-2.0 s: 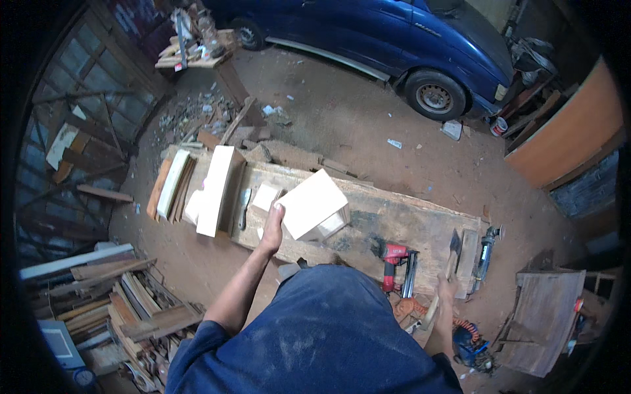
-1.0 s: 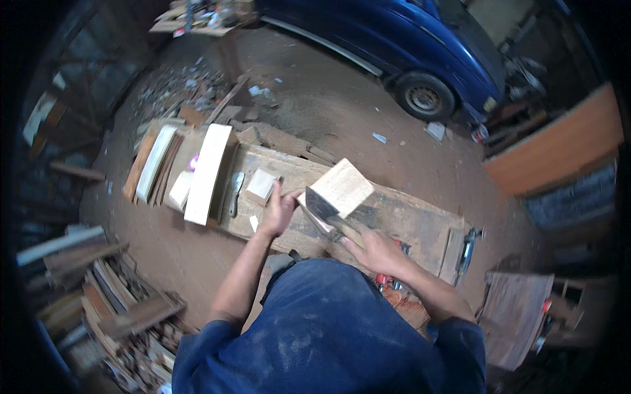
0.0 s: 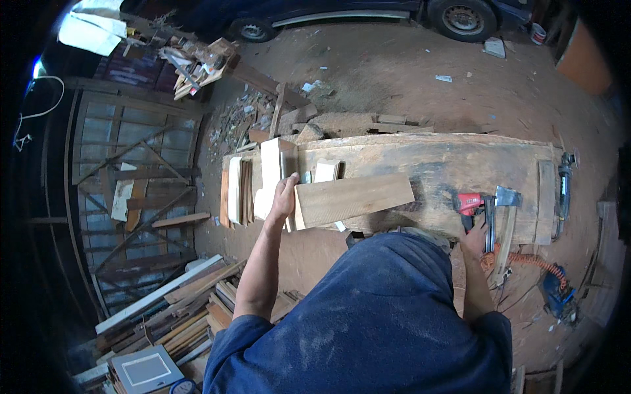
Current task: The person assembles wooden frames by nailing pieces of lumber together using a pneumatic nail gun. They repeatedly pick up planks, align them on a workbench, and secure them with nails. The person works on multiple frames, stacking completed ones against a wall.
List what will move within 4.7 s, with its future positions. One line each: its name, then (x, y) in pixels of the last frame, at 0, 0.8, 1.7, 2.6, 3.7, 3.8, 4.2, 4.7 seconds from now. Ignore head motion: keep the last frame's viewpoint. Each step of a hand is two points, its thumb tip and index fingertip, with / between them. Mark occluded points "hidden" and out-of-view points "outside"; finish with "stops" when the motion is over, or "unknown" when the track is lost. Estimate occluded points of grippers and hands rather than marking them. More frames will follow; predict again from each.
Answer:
small rectangular wooden frame: (350, 200) (347, 196) (331, 202) (323, 203) (321, 201) (324, 203) (352, 200) (346, 201)
red pneumatic nail gun: (474, 213) (410, 182) (364, 188) (365, 193) (363, 199) (368, 192) (443, 187) (431, 189)
left hand: (293, 175)/(299, 190) (305, 167)/(310, 180) (305, 169)/(309, 177) (304, 167)/(311, 176) (301, 168)/(308, 176) (301, 169)/(308, 178) (285, 175)/(295, 191) (278, 179)/(286, 194)
right hand: (467, 227)/(485, 212) (407, 206)/(412, 202) (373, 211)/(369, 207) (378, 219)/(367, 204) (376, 223)/(367, 202) (378, 214)/(374, 200) (437, 189)/(441, 196) (428, 192)/(433, 199)

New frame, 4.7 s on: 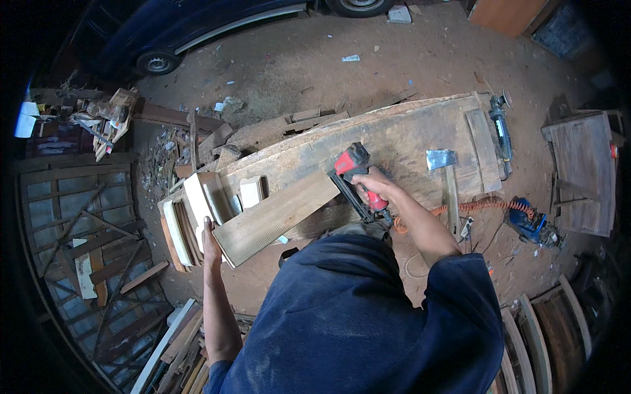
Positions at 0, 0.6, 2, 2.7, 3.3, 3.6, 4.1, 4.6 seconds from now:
small rectangular wooden frame: (276, 217) (276, 216) (275, 216) (276, 215) (275, 214) (276, 215) (285, 210) (317, 214)
red pneumatic nail gun: (356, 177) (352, 173) (357, 180) (359, 182) (361, 184) (369, 167) (380, 173) (380, 173)
left hand: (204, 218)/(218, 229) (205, 216)/(219, 229) (207, 218)/(216, 223) (205, 215)/(217, 228) (205, 215)/(218, 225) (204, 217)/(216, 215) (222, 199)/(234, 212) (304, 186)/(303, 186)
right hand: (354, 182)/(360, 187) (348, 178)/(358, 185) (355, 188)/(361, 190) (359, 191)/(362, 195) (361, 193)/(366, 196) (366, 178)/(372, 175) (356, 189)/(362, 176) (345, 193)/(348, 185)

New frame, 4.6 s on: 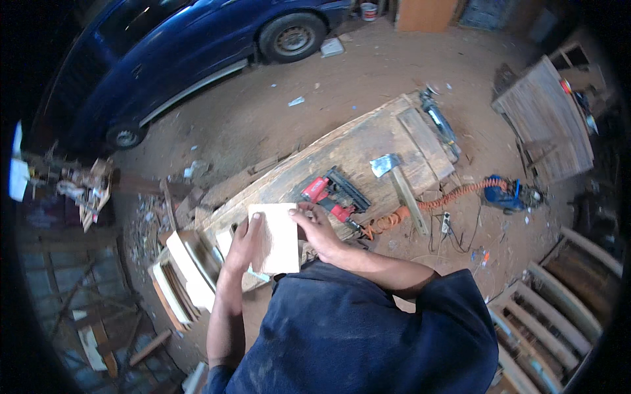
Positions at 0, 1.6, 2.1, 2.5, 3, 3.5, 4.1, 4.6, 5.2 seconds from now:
small rectangular wooden frame: (275, 237) outside (455, 382) (507, 346) (527, 337) (555, 355) hidden hidden hidden
right hand: (291, 212)/(296, 207) (432, 379)/(427, 374) (455, 369)/(450, 368) (494, 353)/(486, 354) (514, 344)/(507, 347) (535, 376)/(532, 374) unknown

